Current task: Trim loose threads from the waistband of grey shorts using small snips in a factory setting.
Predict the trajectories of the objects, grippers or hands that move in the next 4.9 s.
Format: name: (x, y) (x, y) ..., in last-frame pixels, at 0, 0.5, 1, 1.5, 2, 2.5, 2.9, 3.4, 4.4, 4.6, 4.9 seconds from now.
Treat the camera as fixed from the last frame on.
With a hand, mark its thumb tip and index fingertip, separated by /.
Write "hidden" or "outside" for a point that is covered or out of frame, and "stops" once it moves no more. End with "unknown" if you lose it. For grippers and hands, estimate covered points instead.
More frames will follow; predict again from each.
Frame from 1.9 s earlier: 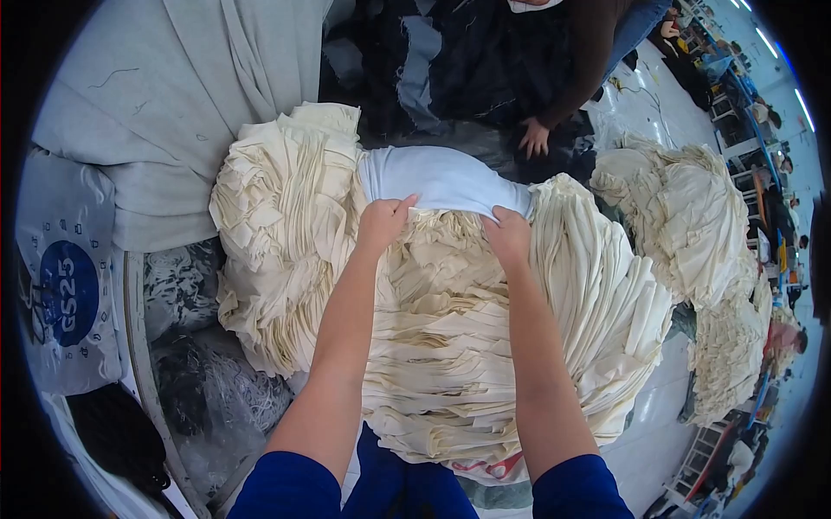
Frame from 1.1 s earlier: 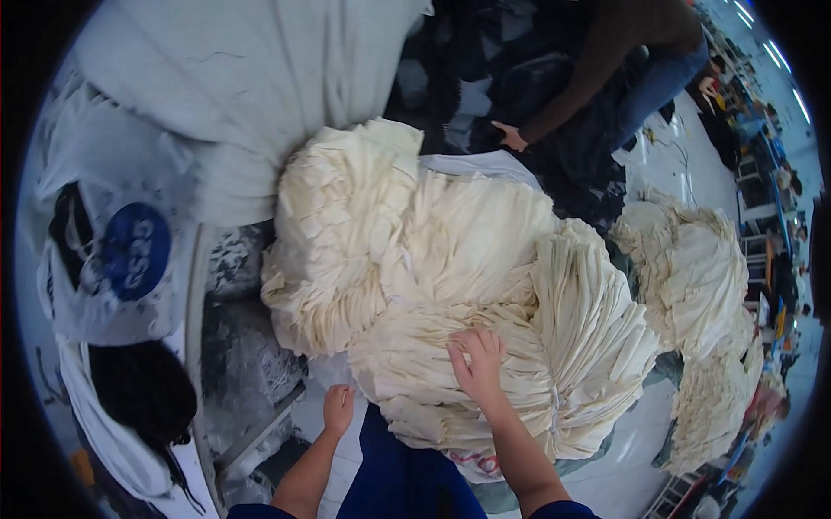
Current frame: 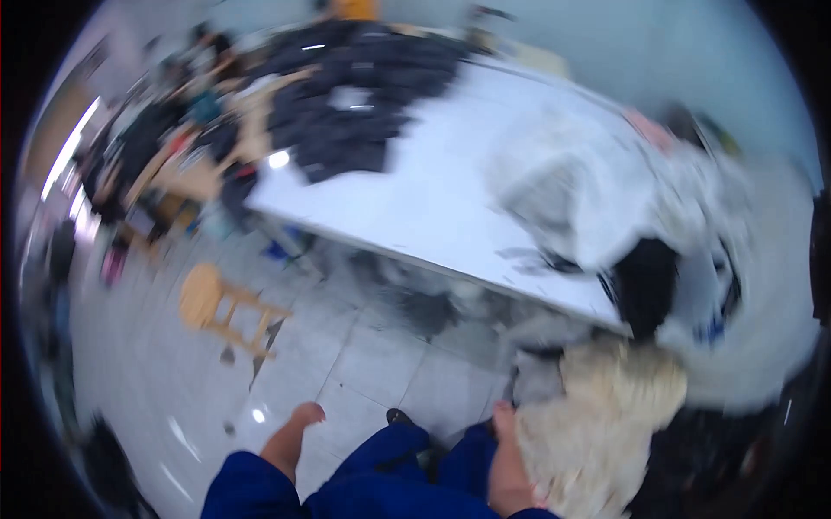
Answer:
round wooden stool: (201, 296) (201, 296) (201, 296) (216, 286) (242, 263) (258, 254) (256, 243) (254, 230) hidden hidden hidden
left hand: (331, 417)/(331, 418) (353, 442)/(355, 442) (273, 388)/(275, 396) (210, 370)/(209, 380) (225, 213)/(224, 204) (255, 181)/(251, 173) stops
right hand: (502, 408)/(503, 407) (431, 392)/(437, 390) (317, 309)/(323, 311) (252, 304)/(263, 308) (272, 276)/(281, 281) (282, 264)/(293, 257) (270, 246)/(279, 243) (279, 189)/(287, 190) (284, 205)/(293, 192) (281, 200)/(290, 187) (283, 197)/(288, 187)

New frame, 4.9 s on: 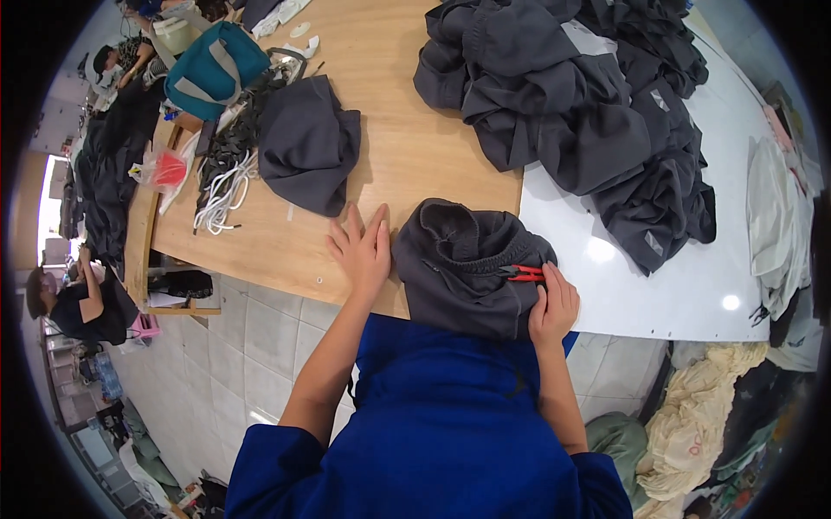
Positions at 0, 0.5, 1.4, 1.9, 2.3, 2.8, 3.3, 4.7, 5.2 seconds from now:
dark grey shorts: (473, 269) (473, 269) (475, 269) (477, 271) (479, 272) (484, 273) (491, 268) stops
red thread snips: (525, 274) (528, 285) (556, 282) (579, 291) (574, 291) (565, 296) (497, 337) (540, 333) (543, 316)
left hand: (384, 228)/(382, 210) (380, 227)/(379, 209) (418, 233)/(412, 214) (405, 218)/(405, 243) (441, 228)/(422, 248) (445, 256)/(456, 250) (468, 278)/(485, 287) (481, 285)/(497, 284) (493, 294)/(508, 292)
right hand: (541, 287)/(548, 265) (527, 286)/(545, 282) (536, 279)/(549, 277) (567, 291)/(564, 286) (557, 291)/(566, 277) (545, 309)/(558, 280) (479, 327)/(479, 318) (518, 311)/(525, 309) (520, 299)/(530, 299)

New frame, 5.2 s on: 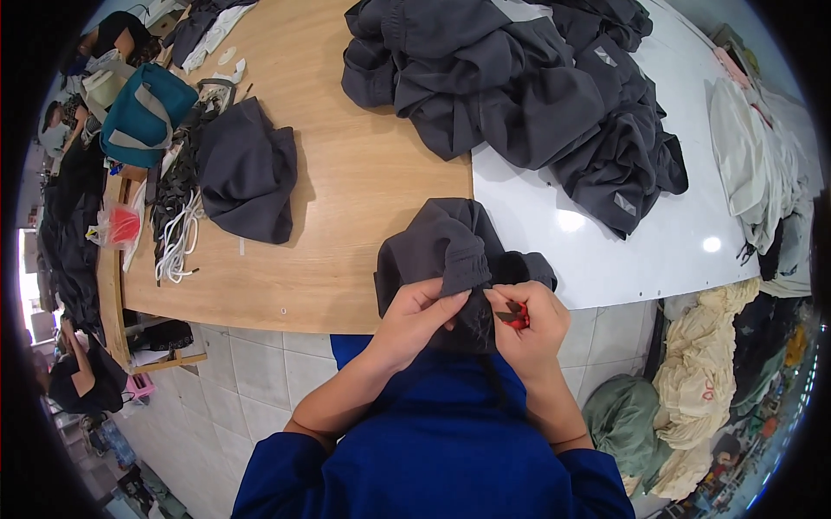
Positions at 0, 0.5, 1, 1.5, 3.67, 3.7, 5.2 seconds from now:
red thread snips: (514, 315) (541, 308) (511, 320) (509, 318) (495, 296) stops
left hand: (460, 295)/(477, 290) (441, 283)/(460, 276) (456, 297)/(477, 287) (456, 297)/(477, 287) (428, 269)/(453, 265) (428, 269)/(453, 265) (432, 282)/(449, 271)
right hand: (491, 295)/(501, 294) (518, 320)/(534, 287) (489, 320)/(502, 288) (489, 316)/(502, 287) (487, 302)/(494, 277) (487, 302)/(494, 278) (491, 302)/(500, 271)

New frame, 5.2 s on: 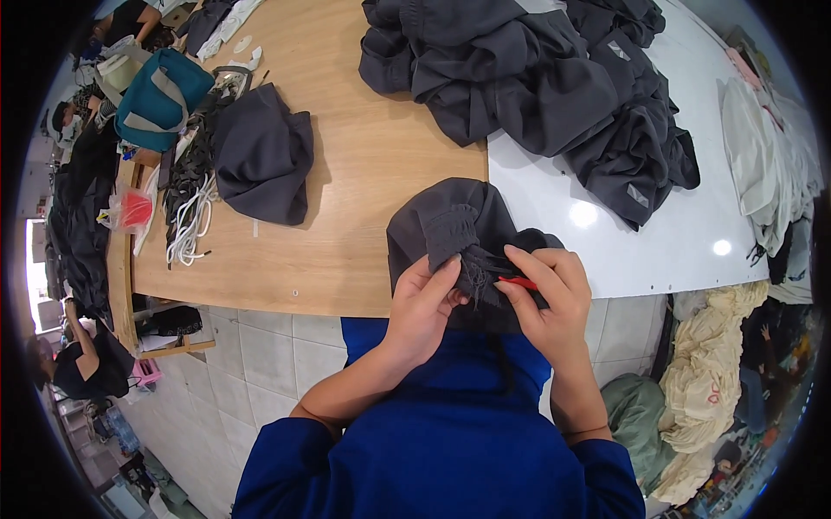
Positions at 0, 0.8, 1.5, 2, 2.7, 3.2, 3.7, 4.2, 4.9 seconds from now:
dark grey shorts: (465, 247) (464, 242) (452, 268) (452, 257) (466, 277) (408, 239) (415, 235) (422, 239) (412, 235)
red thread snips: (514, 282) (507, 276) (517, 262) (522, 253) (548, 258) (567, 261) (558, 263) (590, 259) (532, 277)
left hand: (448, 262)/(465, 251) (456, 264)/(471, 249) (470, 227)/(487, 220) (486, 216)/(502, 219) (421, 157)/(484, 161) (505, 237)/(532, 257) (503, 233)/(530, 239) (543, 266)/(561, 251) (487, 243)/(505, 258)
right hand: (506, 283)/(515, 252) (500, 280)/(508, 250) (506, 240)/(506, 222) (500, 244)/(500, 222) (588, 287)/(583, 273) (552, 254)/(554, 225) (537, 233)/(537, 228) (573, 235)/(566, 236) (508, 264)/(519, 274)

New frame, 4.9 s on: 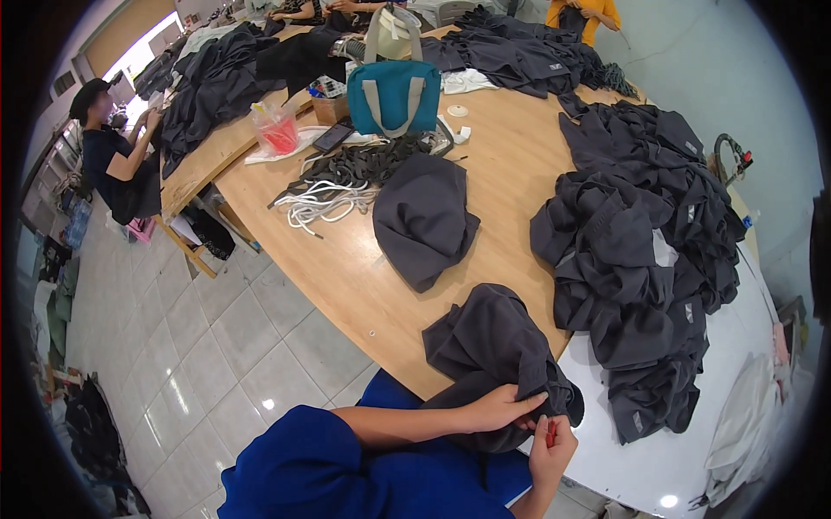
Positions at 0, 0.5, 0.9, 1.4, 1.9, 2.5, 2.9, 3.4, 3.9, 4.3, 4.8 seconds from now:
dark grey shorts: (499, 363) (514, 362) (526, 373) stops
red thread snips: (551, 436) (526, 455) (561, 449) (570, 432) (568, 435) (564, 435) (553, 430) (522, 458) (571, 437) (562, 428) (563, 433)
left hand: (544, 399)/(543, 415) (531, 382)/(540, 394) (529, 385)/(541, 392) (519, 392)/(532, 396) (518, 397)/(530, 400) (522, 403)/(533, 404) (524, 399)/(532, 400) (525, 395)/(530, 395) (530, 395)/(538, 395) (529, 396)/(538, 396) (532, 403)/(539, 403)
right hand: (541, 420)/(543, 430) (511, 448)/(520, 442) (529, 448)/(566, 424) (544, 431)/(563, 413) (541, 433)/(559, 418) (539, 431)/(558, 418) (540, 432)/(560, 418) (530, 426)/(541, 422) (555, 436)/(584, 423) (549, 429)/(571, 410) (545, 430)/(566, 412)

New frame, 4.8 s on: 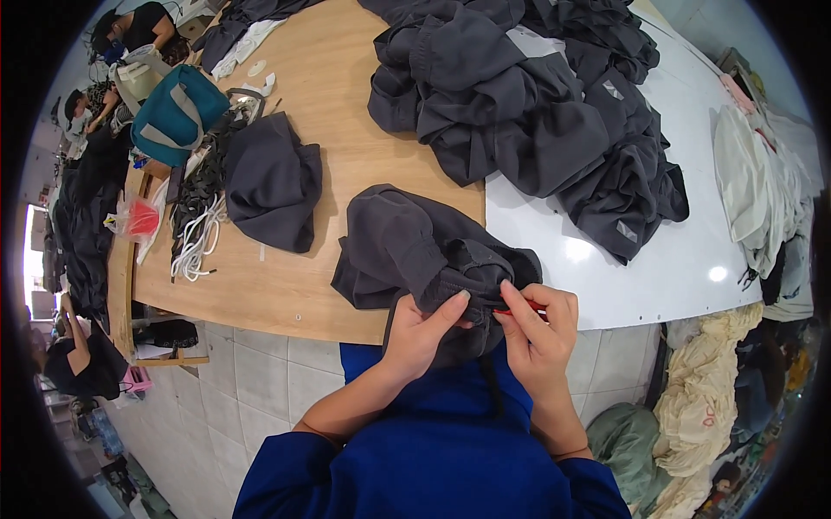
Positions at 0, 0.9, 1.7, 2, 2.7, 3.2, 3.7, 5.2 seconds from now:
red thread snips: (522, 309) (505, 326) (496, 349) (498, 370) (488, 384) (487, 379) (487, 369) (512, 303)
left hand: (459, 296)/(470, 290) (453, 296)/(469, 284) (441, 293)/(471, 284) (442, 293)/(470, 284) (445, 296)/(469, 290) (436, 291)/(462, 283) (429, 288)/(452, 277) (444, 289)/(458, 283)
right hand: (500, 314)/(505, 285) (482, 302)/(497, 273) (467, 340)/(485, 325) (471, 331)/(487, 331) (472, 346)/(478, 334) (469, 341)/(483, 329) (459, 344)/(473, 328) (492, 320)/(516, 280)

